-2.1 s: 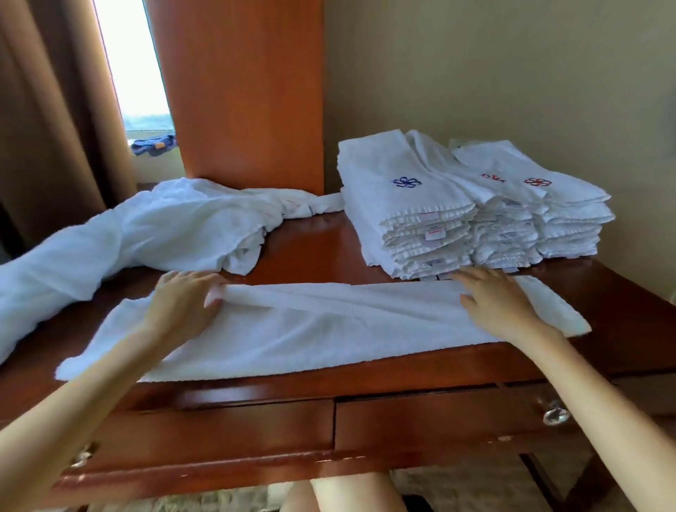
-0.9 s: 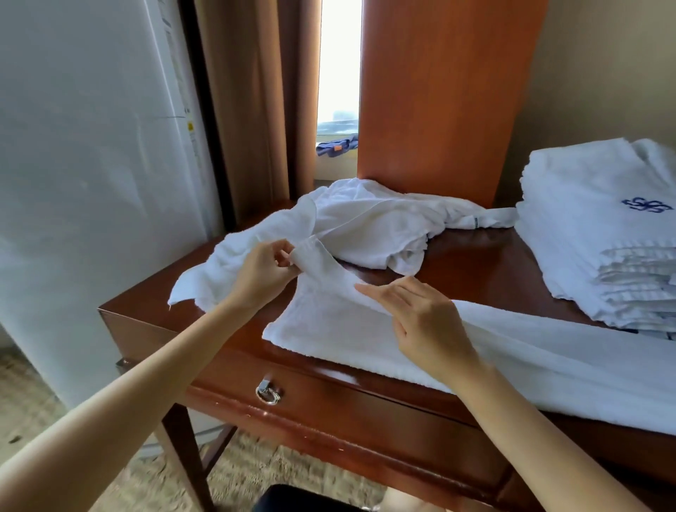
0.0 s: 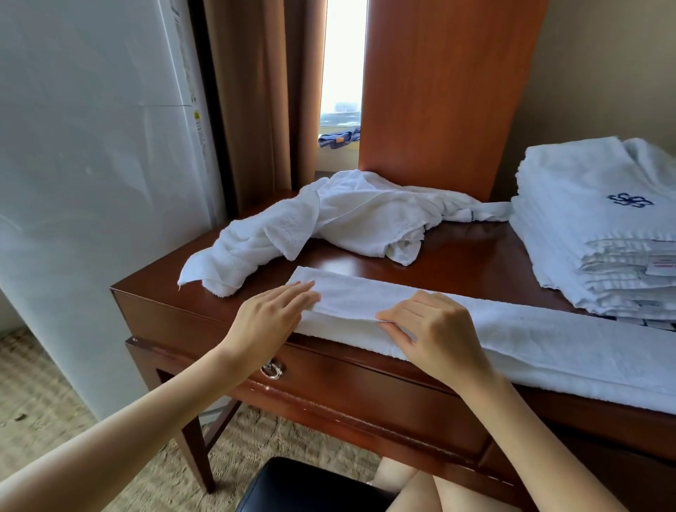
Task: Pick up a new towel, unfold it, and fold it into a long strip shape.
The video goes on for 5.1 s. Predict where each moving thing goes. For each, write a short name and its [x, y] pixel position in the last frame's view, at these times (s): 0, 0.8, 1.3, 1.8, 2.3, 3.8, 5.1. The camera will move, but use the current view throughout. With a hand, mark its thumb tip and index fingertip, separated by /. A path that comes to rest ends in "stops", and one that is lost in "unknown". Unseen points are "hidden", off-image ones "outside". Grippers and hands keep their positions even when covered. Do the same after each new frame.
white towel with blue logo: [518, 343] [515, 343] [516, 340] [500, 337] [514, 341] outside outside
left hand: [288, 315]/[311, 298] [353, 307]/[361, 280] [383, 298]/[382, 274] [386, 296]/[389, 273] [643, 387]/[648, 351] [612, 376]/[602, 278] [570, 331]/[526, 321]
right hand: [381, 323]/[382, 320] [383, 305]/[383, 317] [417, 307]/[416, 285] [646, 345]/[653, 323] outside outside outside

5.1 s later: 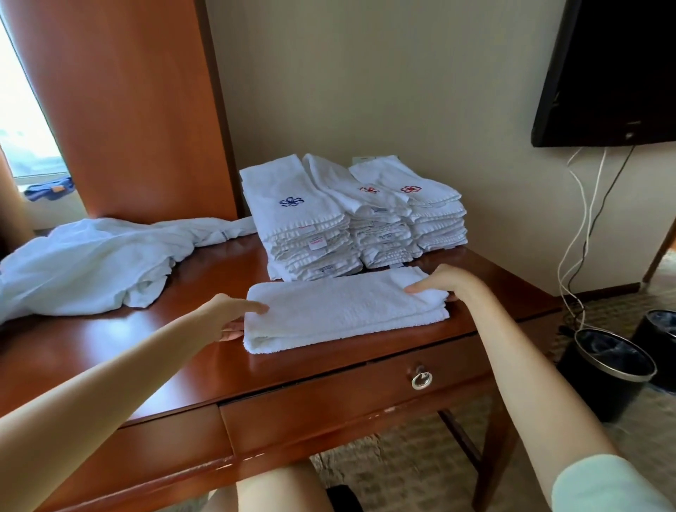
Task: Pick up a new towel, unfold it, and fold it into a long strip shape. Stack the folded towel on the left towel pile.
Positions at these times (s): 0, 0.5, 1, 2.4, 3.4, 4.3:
white towel with blue logo: [346, 309] [323, 277] [325, 312] [289, 186] stops
white towel with red logo: [48, 274] [48, 274] [48, 274] [48, 274] [48, 274] [62, 349]
left hand: [271, 310]/[252, 314] [211, 309]/[219, 290] [251, 319]/[238, 324] [278, 208]/[263, 185] outside outside
right hand: [399, 287]/[432, 277] [408, 258]/[396, 244] [386, 266]/[365, 267] [262, 156]/[273, 144] [51, 287]/[36, 259] [158, 337]/[149, 316]

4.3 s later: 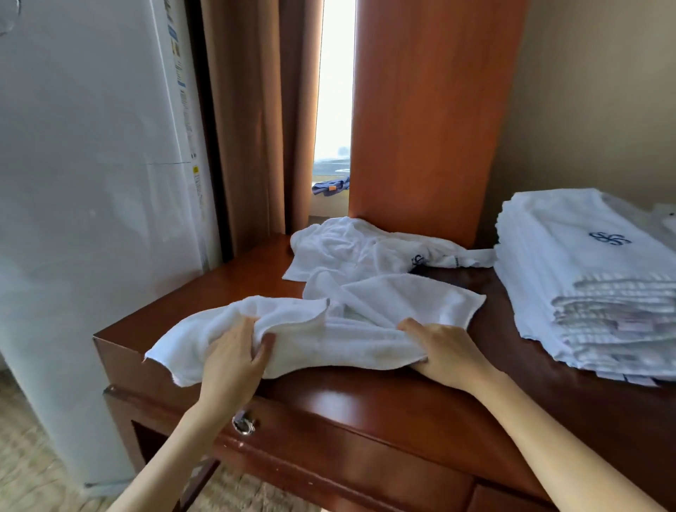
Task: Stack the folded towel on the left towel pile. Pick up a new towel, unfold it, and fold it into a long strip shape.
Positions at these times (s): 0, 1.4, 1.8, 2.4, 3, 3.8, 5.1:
white towel with red logo: [327, 327] [360, 241] [372, 284] [350, 347] [347, 359] [358, 391] [399, 402]
left hand: [273, 329]/[259, 342] [200, 153]/[226, 154] unknown
right hand: [404, 355]/[399, 330] [496, 212]/[499, 206] [482, 305]/[470, 288] [466, 377]/[445, 370] [494, 369]/[502, 371] [581, 372]/[590, 365] outside/[659, 397]

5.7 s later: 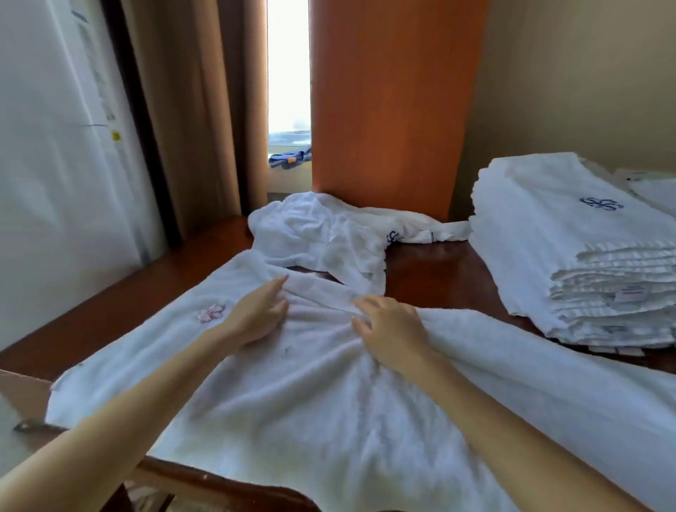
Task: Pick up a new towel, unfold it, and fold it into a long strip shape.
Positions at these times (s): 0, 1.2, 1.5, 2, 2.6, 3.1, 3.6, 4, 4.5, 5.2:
white towel with red logo: [354, 391] [319, 372] [306, 371] [325, 369] [362, 390] [378, 397] [393, 391] [395, 392] [390, 390] [434, 410]
left hand: [290, 297]/[289, 272] [181, 305]/[187, 297] [164, 294]/[173, 285] [191, 313]/[222, 277] [294, 306]/[306, 286] [512, 377]/[536, 338] [534, 409]/[559, 376] [547, 417]/[577, 388] [538, 408]/[565, 381] outside
right hand: [351, 314]/[353, 296] [338, 336]/[327, 309] [340, 301]/[326, 296] [328, 335]/[292, 321] [404, 352]/[382, 318] [645, 406]/[606, 363] [579, 399]/[572, 357] [560, 377]/[555, 343] outside/[671, 375] outside

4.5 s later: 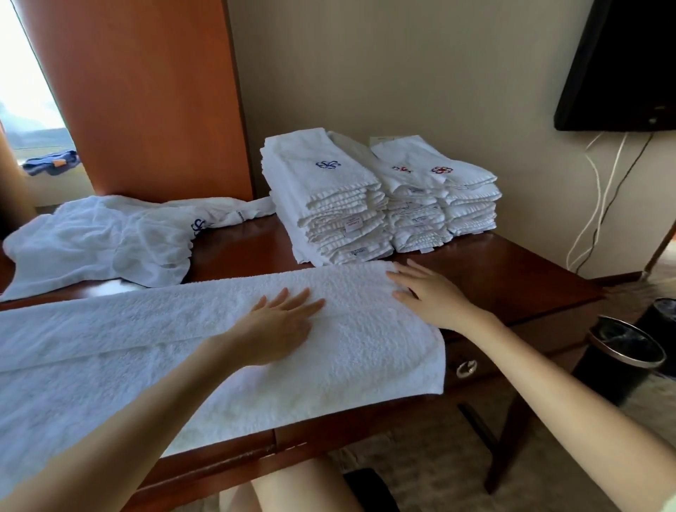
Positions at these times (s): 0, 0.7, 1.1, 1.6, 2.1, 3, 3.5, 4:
white towel with red logo: [195, 359] [208, 354] [211, 349] [213, 323] [207, 319] [219, 324] [162, 326] [176, 330]
left hand: [309, 323]/[325, 297] [359, 397]/[365, 322] [304, 312]/[287, 337] [311, 277]/[298, 287] [318, 273]/[296, 280] outside outside outside
right hand: [391, 290]/[386, 270] [403, 320]/[418, 326] [419, 283]/[446, 302] [411, 269]/[420, 273] [391, 257]/[396, 236] [99, 393]/[78, 362] [47, 309]/[89, 314] [67, 320]/[85, 322]

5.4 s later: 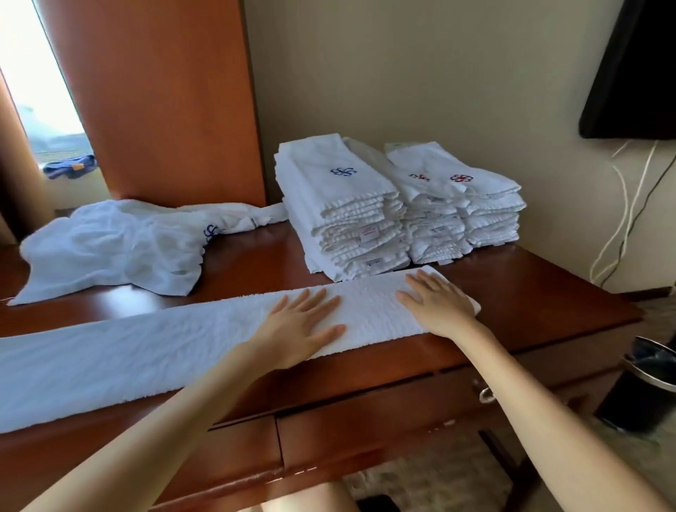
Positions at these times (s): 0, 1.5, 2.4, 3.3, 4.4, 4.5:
white towel with red logo: [232, 343] [266, 331] [344, 314] [328, 310] [329, 318] [332, 302]
left hand: [341, 327]/[340, 292] [166, 280]/[160, 245] [368, 311]/[352, 276] [232, 349]/[278, 295] [242, 309]/[218, 288] [252, 280]/[234, 248]
right hand: [398, 292]/[407, 274] [159, 235]/[131, 262] [432, 271]/[433, 254] [412, 270]/[407, 254] [406, 286]/[435, 292] [406, 270]/[420, 269]

